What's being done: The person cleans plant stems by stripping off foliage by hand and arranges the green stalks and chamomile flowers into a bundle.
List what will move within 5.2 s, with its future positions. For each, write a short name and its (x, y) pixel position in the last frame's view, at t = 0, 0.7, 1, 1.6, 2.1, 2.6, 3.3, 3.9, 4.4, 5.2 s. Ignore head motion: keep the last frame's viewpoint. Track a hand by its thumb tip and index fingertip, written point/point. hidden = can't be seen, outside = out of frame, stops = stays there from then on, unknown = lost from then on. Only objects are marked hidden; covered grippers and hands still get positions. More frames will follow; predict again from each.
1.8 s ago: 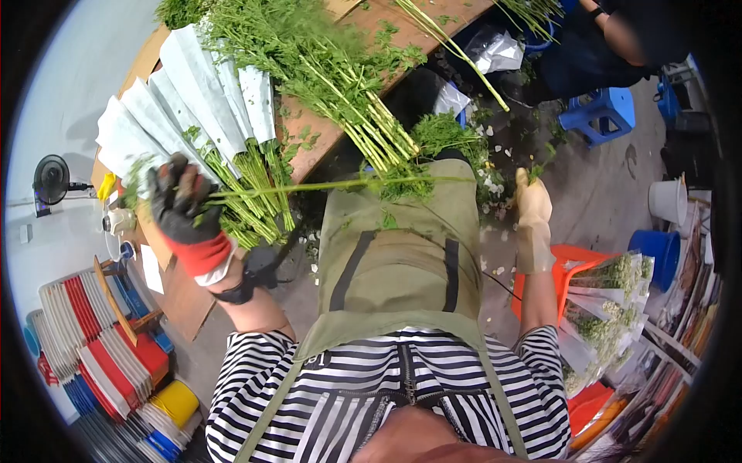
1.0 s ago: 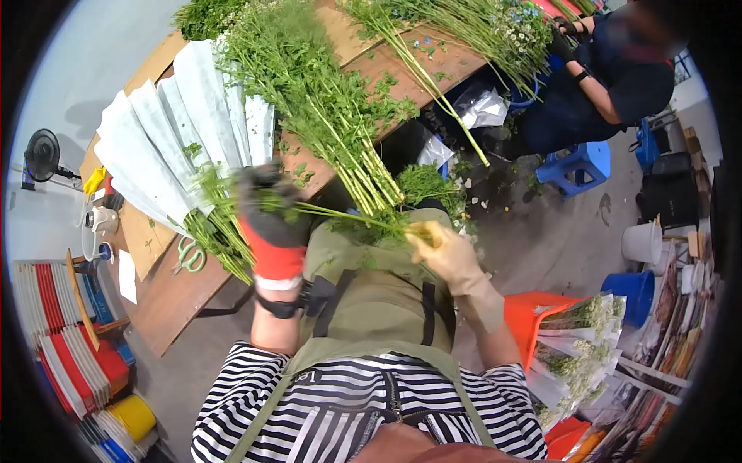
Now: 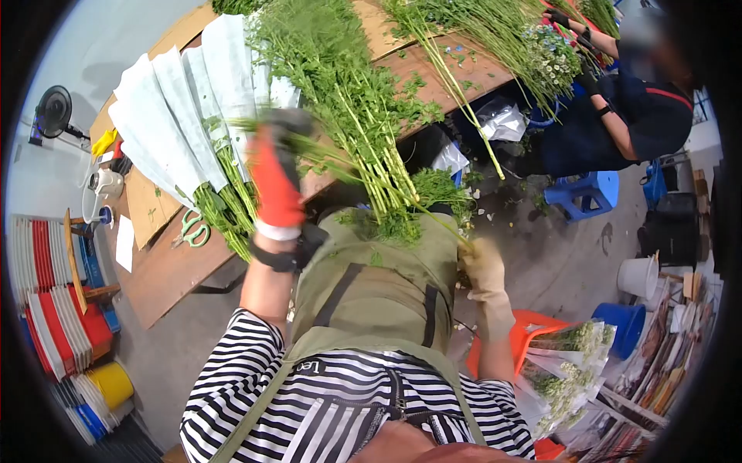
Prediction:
thin chamomile stem: (354, 176) (433, 70) (426, 76) stops
leafy chamomile stem: hidden hidden (346, 94) (336, 94) (354, 110) (380, 136) (366, 160) (361, 170) (357, 166) (391, 153)
left hand: (273, 122)/(299, 119) (338, 188)/(348, 183) (368, 198)/(372, 195) (394, 220)/(383, 205) (301, 117)/(340, 117) (208, 45)/(254, 27) (341, 155)/(352, 108) (345, 160)/(343, 123) (355, 149)/(350, 119) (321, 132)/(326, 119)
right hand: (462, 250)/(469, 254) (465, 139)/(482, 125) (375, 163)/(377, 157) (348, 134)/(359, 132) (428, 196)/(426, 193) (456, 253)/(448, 252) (435, 233)/(451, 188) (407, 217)/(405, 212) (389, 214)/(379, 193) (431, 213)/(416, 211)

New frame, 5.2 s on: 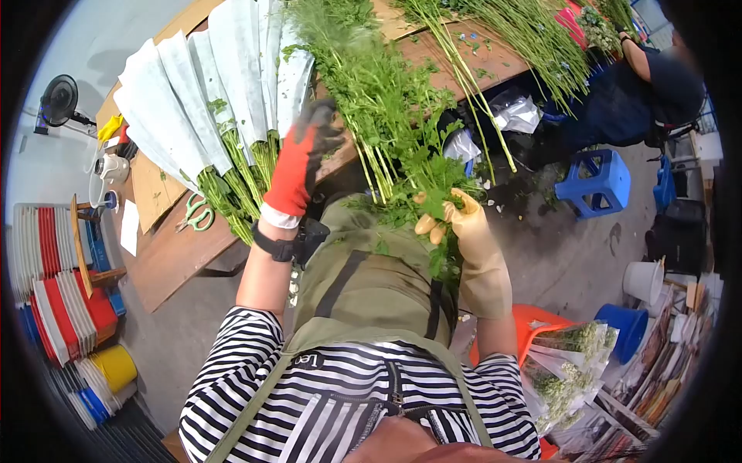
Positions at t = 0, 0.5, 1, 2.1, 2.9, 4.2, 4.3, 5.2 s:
leafy chamomile stem: (400, 139) (392, 148) (373, 155) (359, 162) (373, 160) (387, 157) (384, 159) (383, 146)
left hand: (327, 115)/(333, 102) (383, 156)/(402, 126) (378, 151)/(367, 108) (333, 104)/(352, 106) (381, 149)/(372, 115) (376, 116)/(383, 128) (380, 118)/(386, 127) (380, 162)/(395, 134)
right hand: (440, 203)/(425, 200) (415, 184)/(425, 148) (422, 219)/(426, 206) (401, 220)/(411, 222) (411, 198)/(426, 172) (443, 203)/(446, 199) (461, 198)/(461, 198) (420, 202)/(430, 171)

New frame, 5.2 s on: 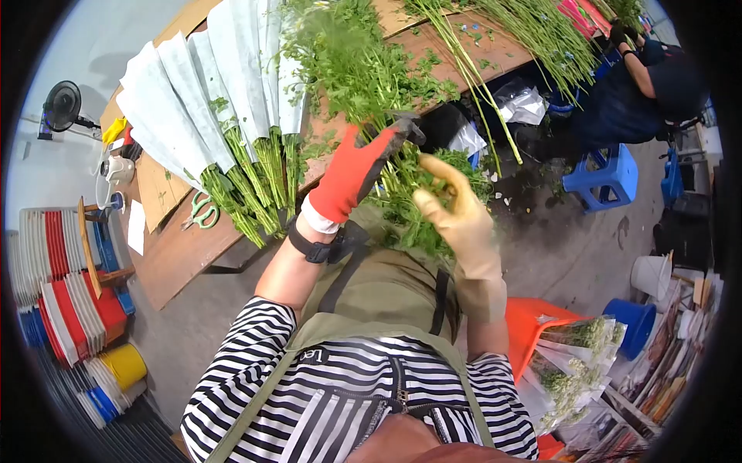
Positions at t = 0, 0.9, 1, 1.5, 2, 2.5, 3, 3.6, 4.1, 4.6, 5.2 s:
leafy chamomile stem: (383, 139) (373, 124) (333, 140) (315, 132) (384, 103) (418, 96) (404, 98) (380, 108) (387, 102) (385, 104) (357, 115)
left hand: (381, 156)/(395, 127) (374, 134)/(378, 122) (316, 102)/(337, 105) (245, 77)/(274, 81) (412, 162)/(418, 135) (377, 123)/(385, 115) (408, 126)/(385, 93) (366, 119)/(350, 100) (396, 138)/(376, 103) (380, 132)/(373, 109) (359, 139)/(359, 116)
right hand: (421, 195)/(432, 163) (392, 197)/(400, 184) (403, 205)/(408, 197) (440, 206)/(443, 198) (452, 201)/(432, 210) (463, 213)/(443, 228) (453, 221)/(434, 238) (444, 220)/(427, 235) (446, 219)/(428, 235) (442, 226)/(426, 240) (437, 227)/(427, 234)

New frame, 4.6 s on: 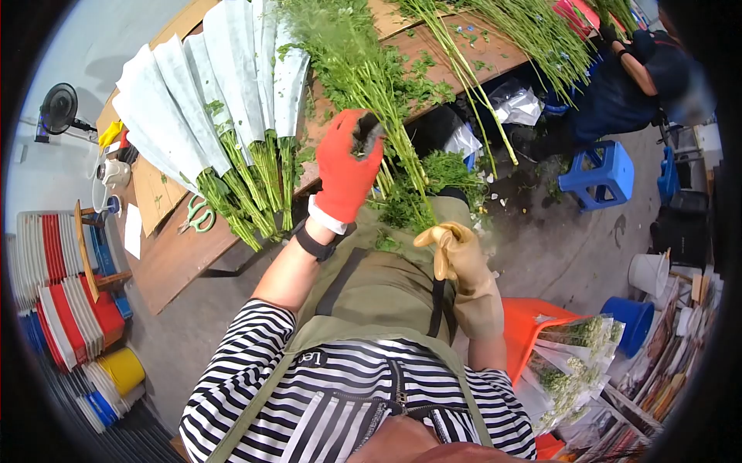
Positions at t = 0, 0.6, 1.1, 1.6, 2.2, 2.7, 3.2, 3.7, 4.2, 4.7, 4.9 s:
leafy chamomile stem: (380, 106) (348, 117) (400, 143) (413, 186) (410, 189) (391, 101) (452, 46) (430, 46) stops
branching chamomile stem: hidden hidden hidden hidden hidden hidden hidden hidden (357, 86) (346, 77) (346, 59)
left hand: (375, 134)/(368, 112) (354, 141)/(355, 118) (410, 187)/(399, 161) (410, 217)/(422, 187) (407, 220)/(422, 196) (291, 118)/(311, 103) (321, 155)/(334, 148) (376, 175)/(374, 171) (373, 180)/(374, 175) (387, 182)/(388, 165) (389, 184)/(388, 158)
right hand: (438, 228)/(422, 242) (433, 229)/(423, 236) (430, 229)/(423, 222) (443, 238)/(434, 224) (441, 235)/(435, 222) (475, 223)/(470, 230) (497, 116)/(506, 111) (399, 153)/(410, 131) (369, 143)/(377, 134) (367, 140)/(377, 130) (370, 129)/(386, 111)

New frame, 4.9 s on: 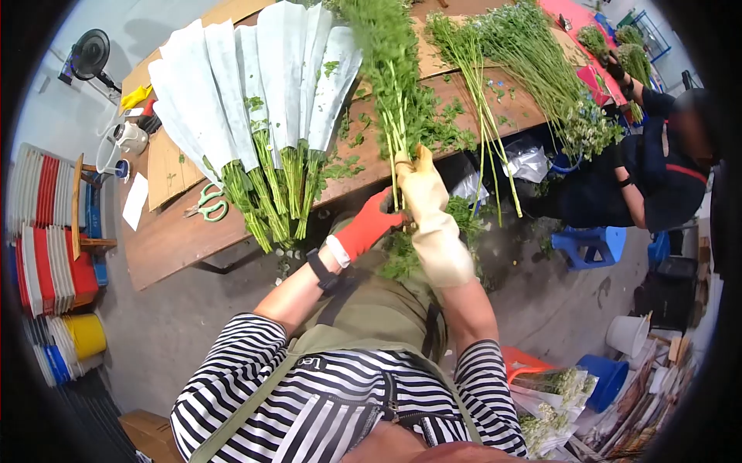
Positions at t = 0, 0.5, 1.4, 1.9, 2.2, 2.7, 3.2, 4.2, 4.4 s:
branching chamomile stem: (394, 93) (398, 110) (376, 179) (407, 189) (409, 192) (418, 185) (377, 183) (394, 188) (394, 189)
leafy green stalk: (385, 75) (380, 75) (362, 91) stops
left hand: (411, 215)/(413, 192) (439, 251)/(430, 225) (399, 182)/(408, 182) (399, 191)/(399, 167) (389, 196)/(413, 174) (415, 208)/(423, 195) (336, 122)/(354, 130) (395, 176)/(399, 156) (370, 149)/(394, 168)
right hand: (402, 162)/(418, 148) (417, 180)/(416, 181) (446, 263)/(446, 256) (447, 249)/(442, 248) (445, 256)/(440, 251) (413, 224)/(423, 224) (444, 262)/(457, 265) (431, 219)/(403, 228) (455, 190)/(431, 204)

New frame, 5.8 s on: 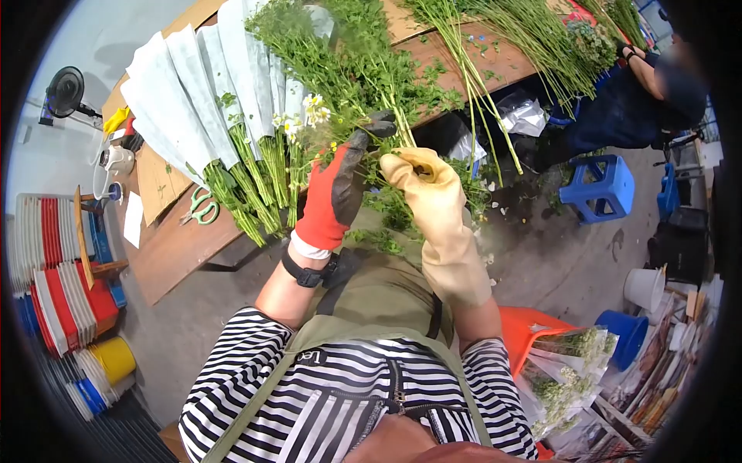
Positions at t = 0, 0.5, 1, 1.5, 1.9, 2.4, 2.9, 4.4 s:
branching chamomile stem: (369, 168) (370, 167) (376, 167) (383, 174) (384, 173) (381, 171) (379, 170) (374, 163)
left hand: (364, 174)/(357, 134) (359, 172)/(368, 132) (370, 162)/(369, 130) (364, 170)/(375, 142) (362, 168)/(375, 136) (366, 147)/(383, 124) (350, 139)/(370, 147) (367, 175)/(372, 141)
right hand: (391, 163)/(392, 154) (391, 166)/(395, 159) (455, 153)/(441, 149) (414, 163)/(403, 156) (424, 162)/(410, 153) (445, 162)/(432, 156) (453, 166)/(436, 165) (390, 186)/(400, 159)

